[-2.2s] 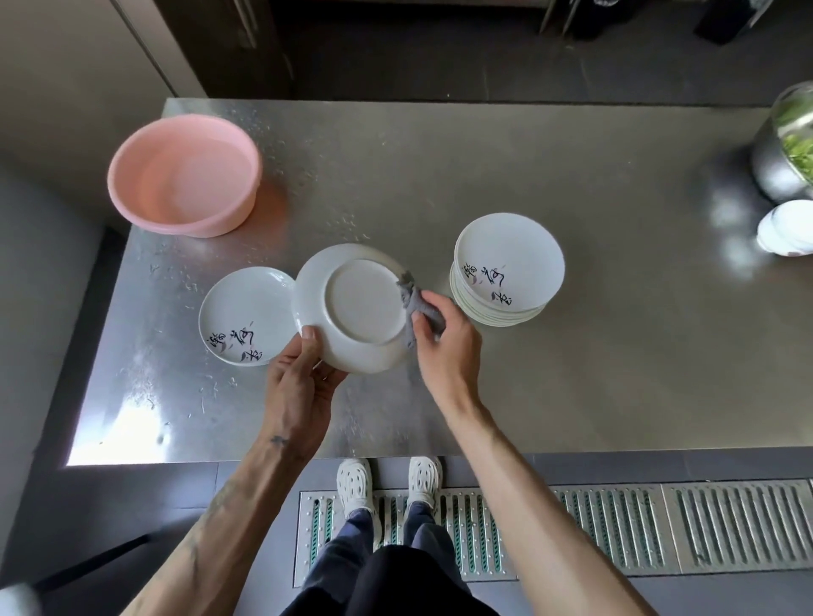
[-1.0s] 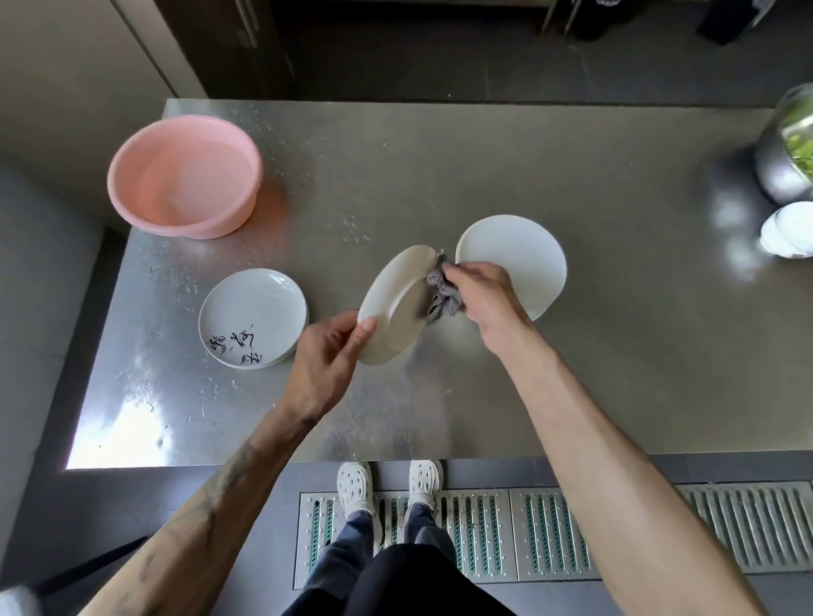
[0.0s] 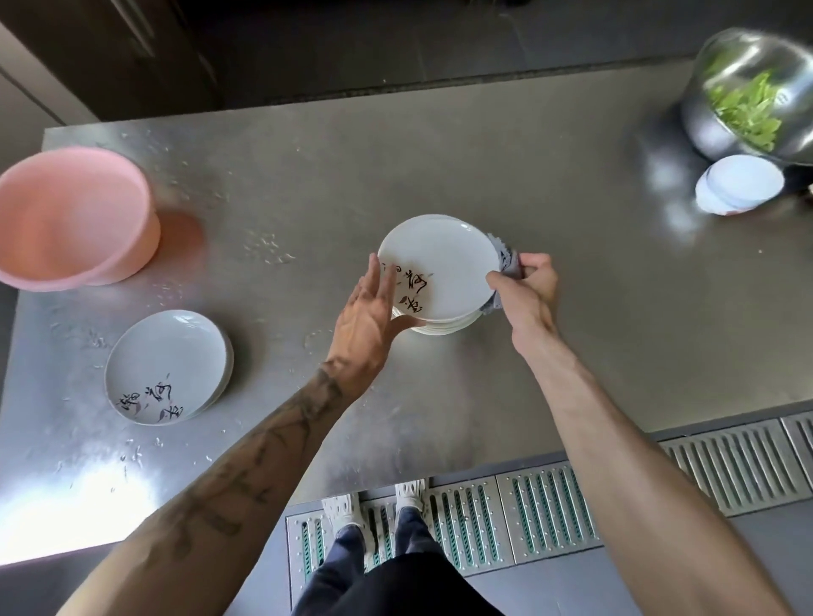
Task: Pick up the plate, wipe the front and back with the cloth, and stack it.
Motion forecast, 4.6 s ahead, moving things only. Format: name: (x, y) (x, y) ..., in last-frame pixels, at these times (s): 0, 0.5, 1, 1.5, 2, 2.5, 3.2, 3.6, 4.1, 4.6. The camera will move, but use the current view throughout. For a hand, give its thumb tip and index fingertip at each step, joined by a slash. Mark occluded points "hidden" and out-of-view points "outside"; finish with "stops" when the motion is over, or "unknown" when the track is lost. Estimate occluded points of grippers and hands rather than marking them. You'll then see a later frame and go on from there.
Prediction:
gray cloth: (504, 264) (500, 274) (313, 303) (215, 340) (246, 339) (335, 350) (279, 348) (282, 378) (301, 336) (288, 382)
white plate with calligraphy: (166, 367) (166, 367) (166, 367) (162, 366) (189, 362) (311, 373) (315, 365) stops
left hand: (418, 315)/(389, 257) (420, 321)/(387, 252) (258, 353)/(239, 329) (128, 404)/(113, 387) (142, 397)/(131, 377) (264, 392)/(263, 365) (317, 410)/(262, 366) stops
right hand: (489, 282)/(511, 262) (500, 263)/(518, 252) (305, 300)/(318, 283) (211, 345)/(220, 331) (243, 339)/(247, 323) (343, 359)/(343, 345) (291, 355)/(290, 341) (289, 391)/(283, 374) (315, 349)/(310, 331) (298, 390)/(290, 374)

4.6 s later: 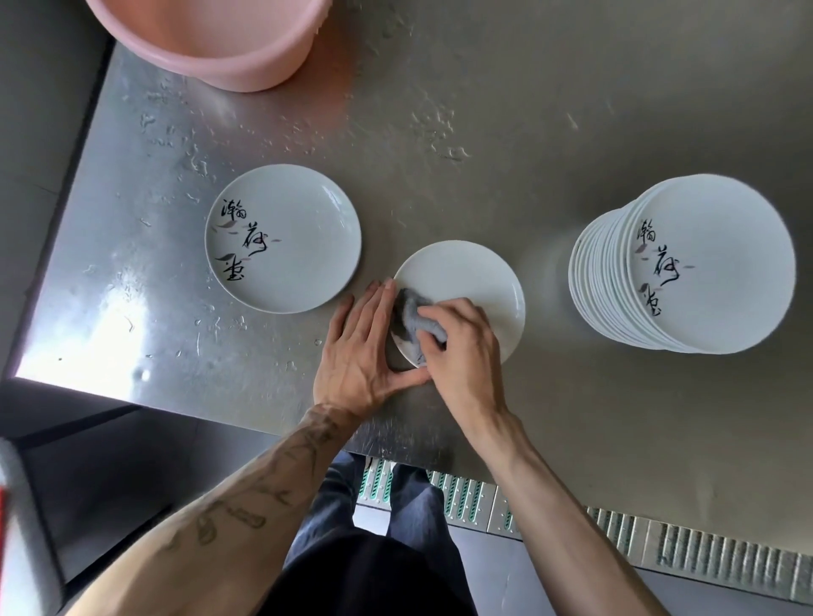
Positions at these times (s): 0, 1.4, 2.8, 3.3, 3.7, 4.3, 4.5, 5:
gray cloth: (417, 320) (459, 328) (441, 337) (468, 265) (478, 325) (480, 347) (511, 331) (529, 337)
left hand: (437, 361)/(384, 285) (438, 362)/(382, 282) (437, 362)/(383, 282) (438, 362)/(384, 281) (436, 360)/(383, 279) (438, 362)/(384, 282) (440, 359)/(397, 282) (432, 353)/(452, 325)
right hand: (426, 335)/(422, 311) (481, 349)/(478, 326) (456, 355)/(456, 328) (498, 277)/(489, 254) (491, 346)/(495, 322) (486, 362)/(490, 341) (525, 346)/(533, 326) (538, 349)/(546, 328)

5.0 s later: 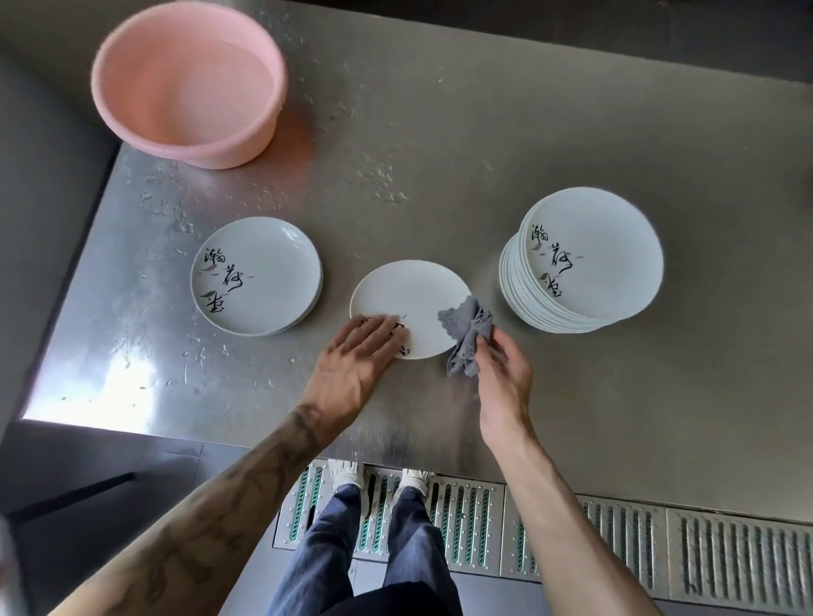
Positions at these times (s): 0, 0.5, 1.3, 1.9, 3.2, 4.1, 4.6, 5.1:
gray cloth: (467, 333) (396, 298) (477, 290) (441, 256) (343, 286) (438, 275) (378, 208) (489, 250)
white plate with calligraphy: (410, 309) (418, 321) (409, 320) (405, 312) (395, 265) (378, 253) (399, 305) (418, 275)
left hand: (387, 356)/(401, 329) (390, 321)/(408, 340) (354, 321)/(385, 326) (348, 318)/(377, 313) (335, 291)/(362, 278) (310, 278)/(345, 264) (344, 298)/(371, 314) (379, 279)/(373, 323)
right hand: (476, 342)/(480, 323) (413, 305)/(408, 269) (485, 293)/(475, 292) (471, 279)/(466, 240) (373, 322)/(364, 277) (459, 312)/(464, 270) (399, 221)/(377, 185) (484, 185)/(488, 240)

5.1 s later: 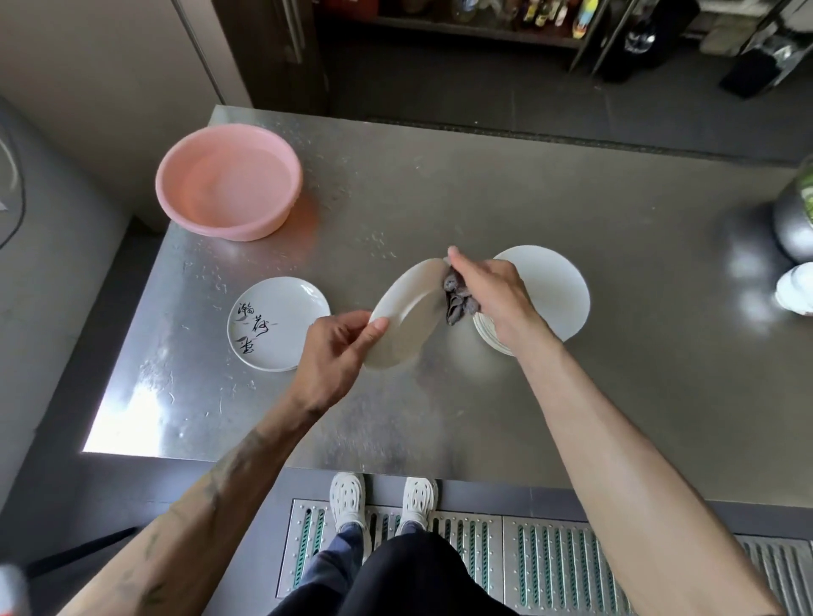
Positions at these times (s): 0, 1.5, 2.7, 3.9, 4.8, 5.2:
gray cloth: (457, 295) (579, 302) (310, 309) (431, 346) (378, 334) (419, 322)
white plate with calligraphy: (409, 314) (532, 293) (542, 291) stops
white plate with calligraphy: (278, 324) (278, 324) (279, 322) (406, 361) stops
left hand: (384, 316)/(381, 346) (525, 333)/(486, 265) (238, 345)/(234, 332) (391, 388)/(359, 341) (403, 394)/(357, 344) (403, 395)/(356, 344)
right hand: (450, 253)/(457, 288) (591, 302)/(589, 308) (311, 319)/(312, 308) (430, 360)/(433, 347) (386, 351)/(380, 336) (412, 342)/(414, 330)

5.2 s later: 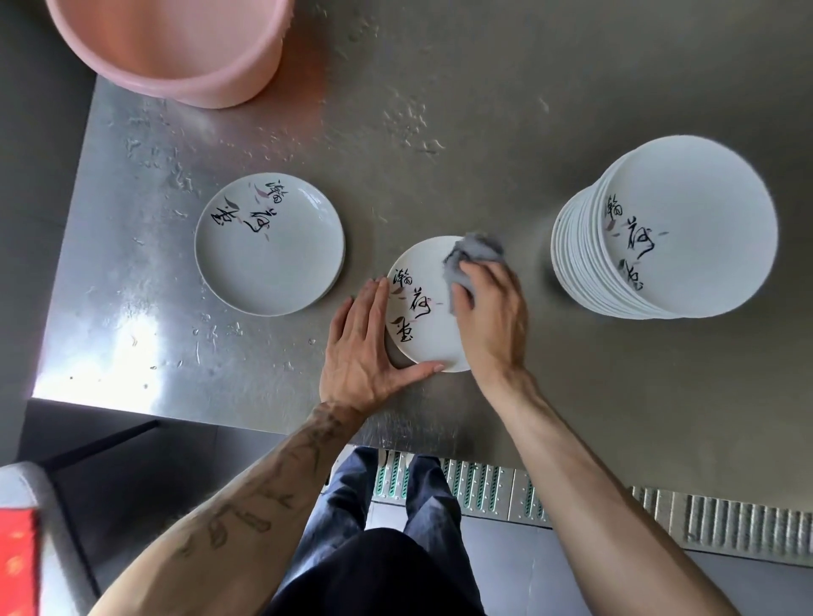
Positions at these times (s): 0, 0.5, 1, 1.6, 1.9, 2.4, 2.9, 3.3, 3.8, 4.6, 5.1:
gray cloth: (471, 258) (471, 269) (404, 314) (408, 287) (439, 304) (430, 333) (433, 336) (472, 269) (473, 273) (486, 340) (511, 345)
white plate with calligraphy: (448, 304) (448, 303) (443, 302) (444, 300) (445, 300) (448, 303) (449, 303) (450, 301) (448, 298) (456, 308) (475, 306)
left hand: (440, 361)/(378, 283) (441, 361)/(380, 282) (434, 352)/(378, 285) (436, 354)/(377, 284) (438, 356)/(377, 280) (437, 357)/(380, 282) (436, 359)/(379, 283) (438, 358)/(382, 280) (436, 356)/(378, 280) (439, 358)/(385, 284) (424, 355)/(451, 326)
right hand: (460, 288)/(464, 270) (476, 284)/(478, 264) (407, 328)/(404, 301) (425, 307)/(420, 279) (459, 324)/(456, 294) (451, 347)/(445, 319) (455, 353)/(448, 326) (498, 283)/(493, 254) (491, 291)/(492, 262) (479, 352)/(487, 336) (517, 354)/(534, 336)

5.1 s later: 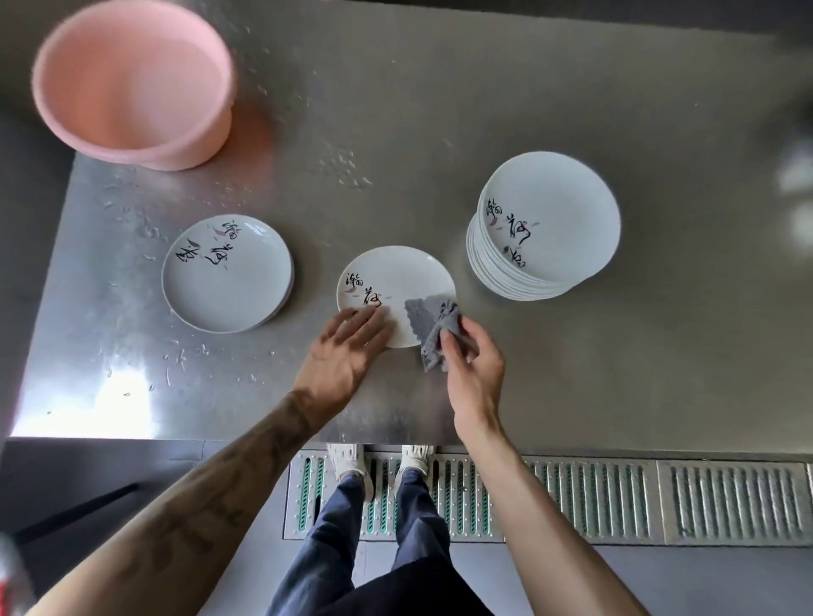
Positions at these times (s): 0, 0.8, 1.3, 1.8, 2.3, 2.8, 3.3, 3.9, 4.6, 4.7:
gray cloth: (436, 328) (379, 251) (450, 283) (343, 262) (396, 234) (371, 273) (339, 269) (418, 260) (377, 213) (322, 215)
white plate with calligraphy: (396, 296) (392, 320) (369, 291) (379, 284) (377, 297) (348, 263) (336, 247) (341, 256) (361, 300) (361, 304)
left hand: (368, 350)/(386, 320) (352, 310)/(375, 321) (310, 299)/(342, 307) (318, 295)/(349, 288) (321, 307)/(351, 307) (292, 291)/(322, 280) (283, 281)/(313, 269) (287, 287)/(317, 277) (313, 299)/(332, 323) (319, 297)/(340, 319)
right hand: (442, 335)/(453, 318) (396, 265)/(383, 229) (459, 283)/(455, 295) (372, 293)/(353, 258) (406, 264)/(397, 226) (376, 317)/(370, 280) (338, 317)/(336, 277) (420, 270)/(424, 239) (383, 217)/(370, 191) (331, 235)/(312, 203)

